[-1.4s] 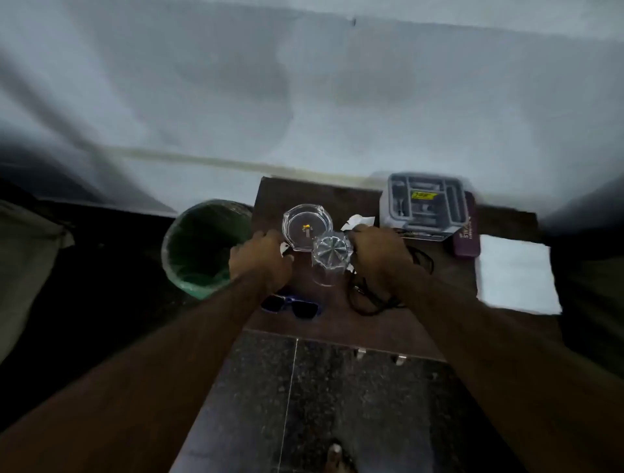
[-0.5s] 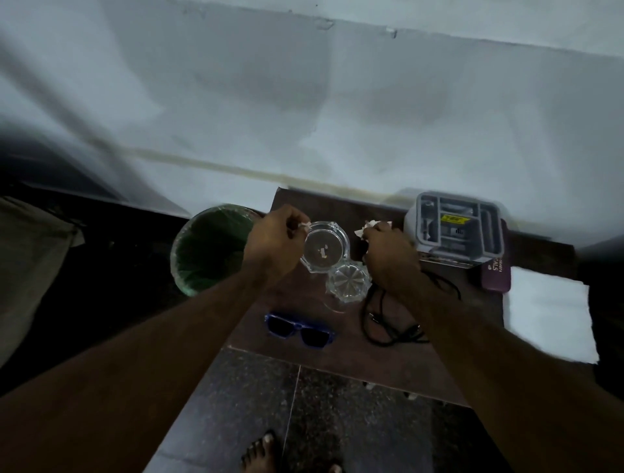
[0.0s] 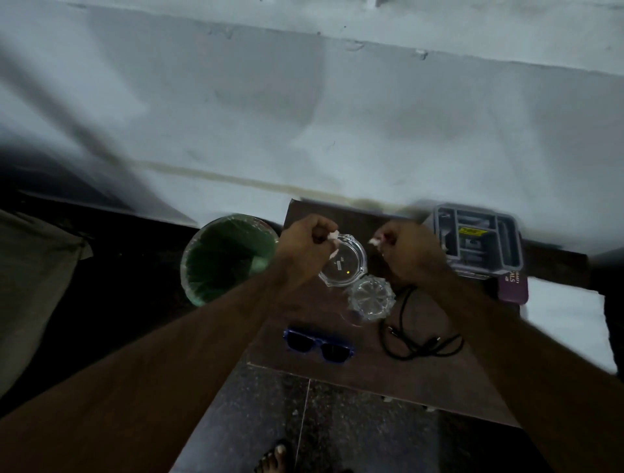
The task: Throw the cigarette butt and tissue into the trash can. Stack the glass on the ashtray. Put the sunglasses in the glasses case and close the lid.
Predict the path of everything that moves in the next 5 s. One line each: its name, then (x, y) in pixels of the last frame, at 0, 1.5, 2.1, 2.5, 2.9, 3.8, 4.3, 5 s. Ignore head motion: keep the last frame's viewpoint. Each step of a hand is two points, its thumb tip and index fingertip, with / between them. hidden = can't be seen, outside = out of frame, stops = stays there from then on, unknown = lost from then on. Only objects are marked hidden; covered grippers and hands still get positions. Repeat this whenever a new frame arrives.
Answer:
clear drinking glass: (369, 301) (369, 301) (366, 302) (369, 302) (387, 313) (341, 242) (339, 247) (339, 247)
maroon glasses case: (514, 283) (514, 283) (514, 283) (514, 283) (514, 283) (514, 283) (514, 283) (522, 259)
left hand: (337, 244)/(336, 233) (222, 256)/(218, 230) (343, 302)/(351, 314) (348, 317)/(366, 312) (375, 286)/(382, 308) (318, 258)/(336, 221) (307, 237)/(317, 215) (477, 305)/(475, 287)
right hand: (379, 244)/(374, 240) (229, 258)/(232, 243) (352, 324)/(378, 267) (359, 320)/(374, 270) (386, 361)/(418, 315) (332, 261)/(343, 234) (350, 281)/(374, 239) (500, 285)/(522, 282)

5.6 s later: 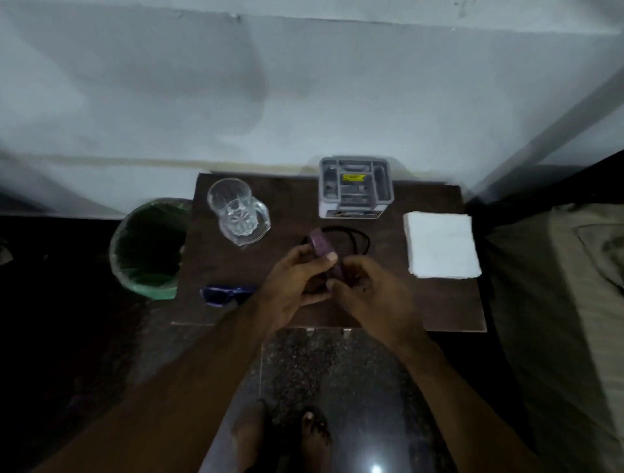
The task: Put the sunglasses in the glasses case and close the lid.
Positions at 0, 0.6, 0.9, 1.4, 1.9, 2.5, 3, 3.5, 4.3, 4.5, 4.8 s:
blue sunglasses: (230, 295) (231, 296) (231, 297) (231, 298) (178, 282) (158, 291) hidden hidden hidden hidden hidden
maroon glasses case: (327, 256) (199, 262) (199, 279) (161, 278) (170, 280) (171, 267) (184, 270) (283, 252) (442, 190) (430, 187) (424, 190)
left hand: (335, 261)/(331, 254) (208, 260)/(218, 258) (163, 272)/(187, 264) (123, 267)/(148, 257) (131, 268)/(163, 257) (126, 259)/(176, 251) (167, 228)/(212, 248) (294, 234)/(293, 240) (425, 198)/(433, 183) (413, 204)/(412, 195) (412, 201)/(411, 195)
right hand: (332, 281)/(339, 268) (215, 270)/(226, 266) (223, 251)/(225, 253) (237, 306)/(243, 293) (188, 309)/(204, 293) (176, 298)/(182, 276) (193, 281)/(199, 275) (279, 265)/(288, 268) (465, 198)/(455, 173) (450, 193)/(436, 168) (446, 198)/(435, 174)

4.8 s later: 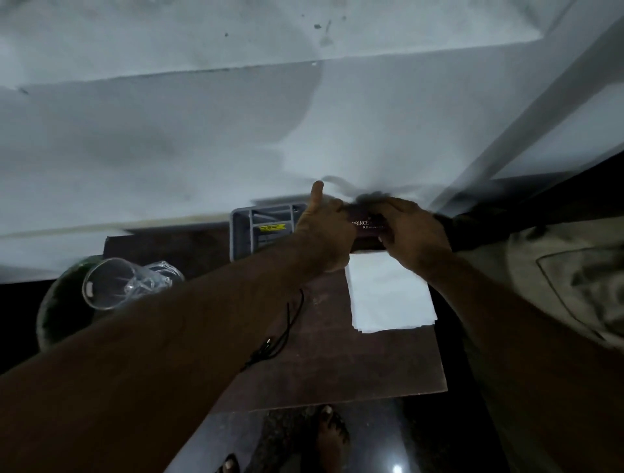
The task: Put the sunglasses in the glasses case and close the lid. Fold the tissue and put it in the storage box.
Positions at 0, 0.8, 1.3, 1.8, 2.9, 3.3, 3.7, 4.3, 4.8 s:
white paper napkin: (389, 291) (360, 313) (360, 314) (360, 311) (260, 251) (239, 236) (235, 200) (231, 212) (230, 217)
left hand: (346, 245)/(348, 234) (332, 328)/(325, 299) (332, 330)/(332, 302) (335, 305)/(333, 267) (233, 215)/(240, 226) (198, 176)/(215, 204) (204, 175)/(199, 165) (210, 184)/(205, 180) (207, 186)/(202, 186)
right hand: (387, 235)/(372, 208) (373, 296)/(381, 273) (367, 290)/(366, 275) (371, 290)/(370, 284) (267, 263)/(262, 250) (232, 251)/(232, 226) (239, 234)/(246, 224) (219, 242)/(236, 228) (211, 235)/(233, 227)

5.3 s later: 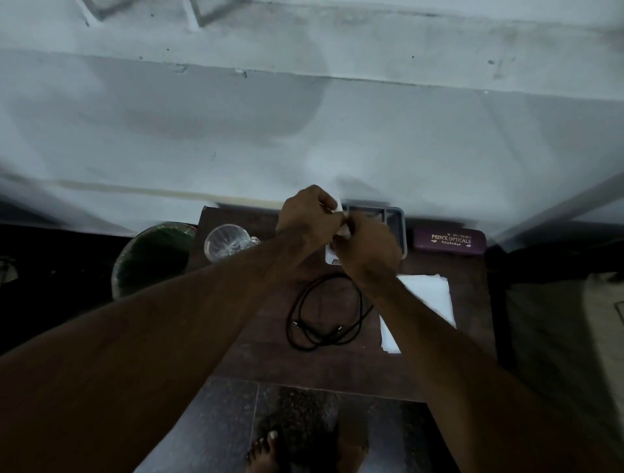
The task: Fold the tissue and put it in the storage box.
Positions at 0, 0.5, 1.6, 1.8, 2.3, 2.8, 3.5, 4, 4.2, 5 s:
white paper napkin: (341, 224) (325, 219) stops
white paper napkin: (419, 308) (419, 308) (415, 331) (416, 337) (416, 326) (419, 322) (439, 295) (417, 236) (410, 236) (423, 210)
left hand: (349, 210)/(336, 204) (387, 240)/(369, 246) (391, 311)/(389, 282) (395, 310)/(390, 288) (404, 286)/(400, 278) (405, 306)/(403, 287) (412, 293)/(405, 288) (411, 233)/(417, 244) (392, 213)/(404, 233) (407, 208)/(415, 185)
right hand: (336, 230)/(342, 224) (429, 262)/(430, 251) (414, 290)/(411, 288) (410, 294)/(410, 289) (422, 295)/(420, 286) (430, 304)/(432, 297) (451, 296)/(453, 284) (408, 262)/(404, 254) (392, 251)/(408, 250) (412, 230)/(420, 224)

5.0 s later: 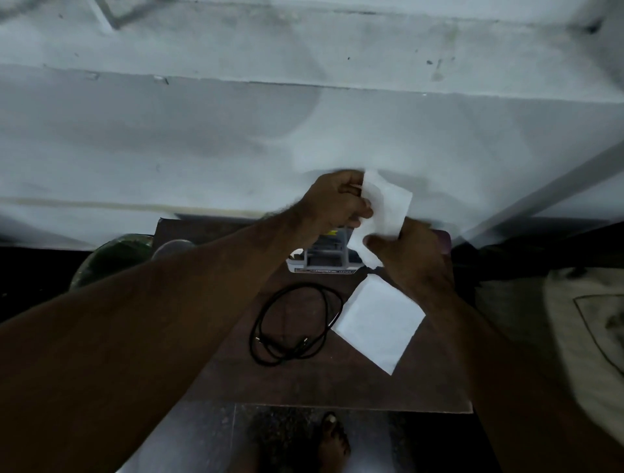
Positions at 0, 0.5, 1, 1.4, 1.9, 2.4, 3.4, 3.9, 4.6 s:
white paper napkin: (381, 215) (375, 208) (365, 218) (359, 219) (367, 223) (366, 236) stops
white paper napkin: (379, 323) (379, 323) (379, 323) (379, 323) (379, 323) (379, 323) (383, 307) (364, 300) (362, 309)
left hand: (363, 214)/(371, 190) (351, 190)/(366, 189) (345, 192)/(361, 192) (345, 202)/(364, 194) (351, 203)/(361, 195) (378, 323)/(375, 313) (370, 303)/(378, 310) (348, 291)/(341, 273) (332, 290)/(331, 261)
right hand: (370, 236)/(380, 229) (371, 222)/(380, 213) (356, 235)/(363, 239) (354, 229)/(363, 228) (387, 224)/(389, 229) (387, 309)/(397, 285) (401, 308)/(383, 293) (382, 294)/(391, 288) (379, 306)/(383, 289)

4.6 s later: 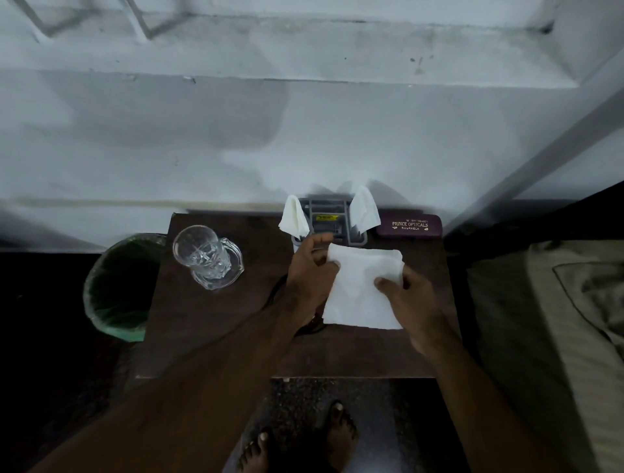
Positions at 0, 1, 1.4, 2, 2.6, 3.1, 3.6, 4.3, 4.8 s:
white paper napkin: (364, 287) (337, 280) (350, 268) (352, 204) (341, 188) (328, 202) (325, 188) (330, 199) (331, 205)
left hand: (336, 265)/(334, 239) (355, 251)/(347, 237) (337, 232)/(351, 217) (328, 198)/(334, 174) (324, 196)/(321, 188) (319, 198)/(308, 196) (314, 188)/(307, 188) (317, 198)/(310, 204) (326, 202)/(314, 204)
right hand: (379, 278)/(382, 264) (339, 301)/(334, 273) (350, 273)/(351, 268) (380, 190)/(370, 184) (354, 172)/(347, 169) (337, 190)/(329, 185) (346, 184)/(347, 169) (324, 249)/(317, 230) (331, 241)/(325, 227)

